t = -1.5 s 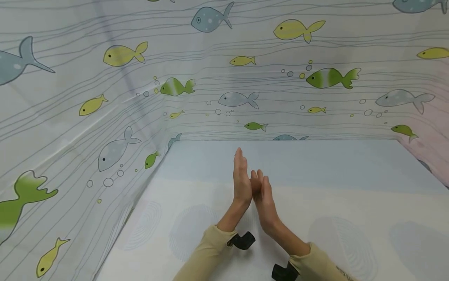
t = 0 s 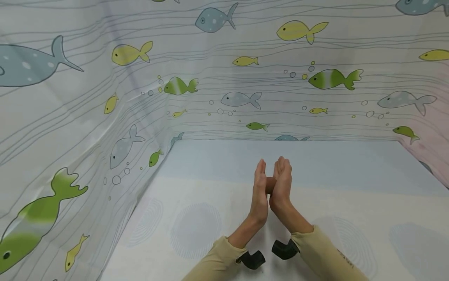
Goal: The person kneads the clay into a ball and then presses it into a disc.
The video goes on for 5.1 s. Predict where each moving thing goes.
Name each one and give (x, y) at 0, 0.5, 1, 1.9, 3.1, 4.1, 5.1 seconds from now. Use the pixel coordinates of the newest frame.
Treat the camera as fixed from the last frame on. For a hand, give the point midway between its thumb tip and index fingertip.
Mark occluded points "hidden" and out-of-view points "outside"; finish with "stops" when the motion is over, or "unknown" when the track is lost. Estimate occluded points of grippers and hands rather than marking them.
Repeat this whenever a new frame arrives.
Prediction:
brown clay ball: (270, 186) (276, 184) (264, 185) (257, 187) (274, 187) (258, 187) (276, 185)
left hand: (258, 168) (264, 166) (251, 157) (239, 154) (263, 169) (241, 153) (266, 168)
right hand: (282, 159) (290, 160) (270, 170) (262, 175) (279, 163) (253, 181) (284, 160)

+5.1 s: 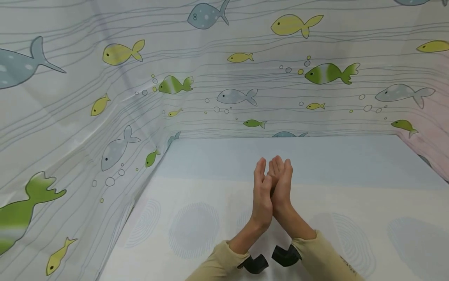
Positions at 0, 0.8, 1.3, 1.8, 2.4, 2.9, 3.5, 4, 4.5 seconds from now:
brown clay ball: (272, 183) (274, 184) (262, 185) (261, 184) (271, 187) (271, 185) (266, 185) (257, 186) (254, 183)
left hand: (261, 167) (261, 164) (243, 153) (244, 156) (260, 171) (258, 167) (256, 161) (239, 153) (238, 153)
right hand: (280, 158) (278, 162) (267, 175) (271, 167) (281, 160) (280, 159) (267, 170) (261, 178) (258, 172)

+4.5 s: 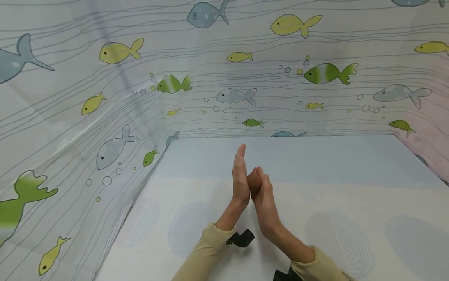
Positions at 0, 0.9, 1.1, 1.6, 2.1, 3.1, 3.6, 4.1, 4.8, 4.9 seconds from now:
brown clay ball: (254, 182) (269, 179) (270, 179) (268, 180) (261, 181) (262, 179) (269, 177) (273, 175) (262, 181) (261, 182)
left hand: (238, 152) (259, 166) (260, 166) (255, 157) (248, 152) (244, 156) (256, 161) (261, 162) (246, 154) (246, 153)
right hand: (258, 171) (282, 152) (284, 152) (264, 164) (261, 169) (266, 163) (279, 151) (285, 148) (265, 170) (262, 171)

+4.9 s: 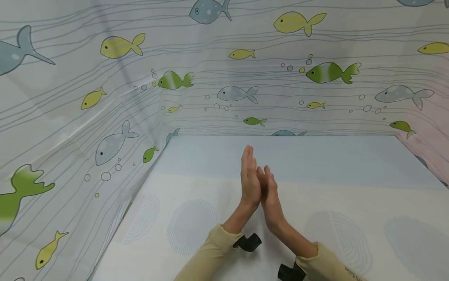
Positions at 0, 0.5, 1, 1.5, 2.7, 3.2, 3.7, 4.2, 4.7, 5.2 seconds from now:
brown clay ball: (262, 181) (258, 181) (270, 180) (274, 177) (260, 182) (261, 183) (274, 179) (276, 177) (272, 181) (259, 183)
left hand: (247, 152) (241, 150) (258, 160) (263, 162) (245, 152) (247, 154) (264, 163) (269, 166) (262, 161) (242, 153)
right hand: (263, 170) (263, 171) (278, 160) (284, 152) (265, 174) (269, 170) (282, 157) (291, 151) (275, 163) (258, 175)

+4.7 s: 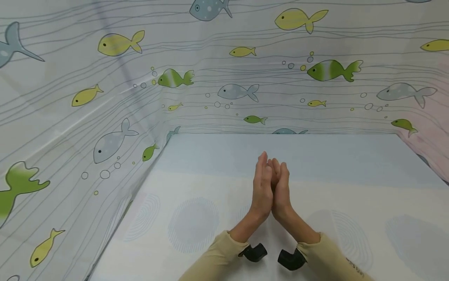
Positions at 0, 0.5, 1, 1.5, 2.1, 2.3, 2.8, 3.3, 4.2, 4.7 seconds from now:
brown clay ball: (273, 180) (259, 181) (258, 179) (270, 176) (276, 176) (277, 176) (269, 179) (261, 181) (273, 179) (276, 178)
left hand: (263, 159) (243, 151) (241, 151) (257, 159) (266, 163) (266, 161) (258, 155) (245, 150) (262, 160) (269, 164)
right hand: (276, 161) (259, 173) (261, 166) (276, 155) (288, 151) (288, 153) (267, 165) (265, 171) (280, 155) (289, 152)

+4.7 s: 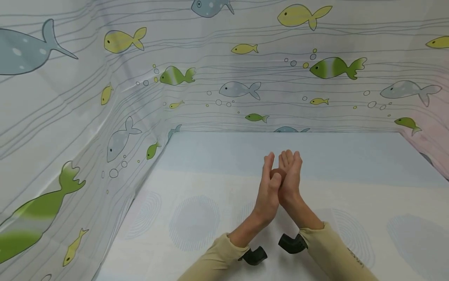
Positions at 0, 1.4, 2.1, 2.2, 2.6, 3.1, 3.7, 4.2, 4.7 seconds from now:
brown clay ball: (278, 176) (260, 178) (276, 177) (276, 176) (274, 174) (277, 173) (270, 176) (266, 175) (266, 177)
left hand: (271, 162) (243, 148) (265, 156) (266, 157) (268, 159) (270, 157) (257, 149) (252, 144) (261, 149)
right hand: (290, 151) (266, 165) (285, 151) (286, 150) (290, 145) (290, 148) (274, 160) (264, 166) (260, 173)

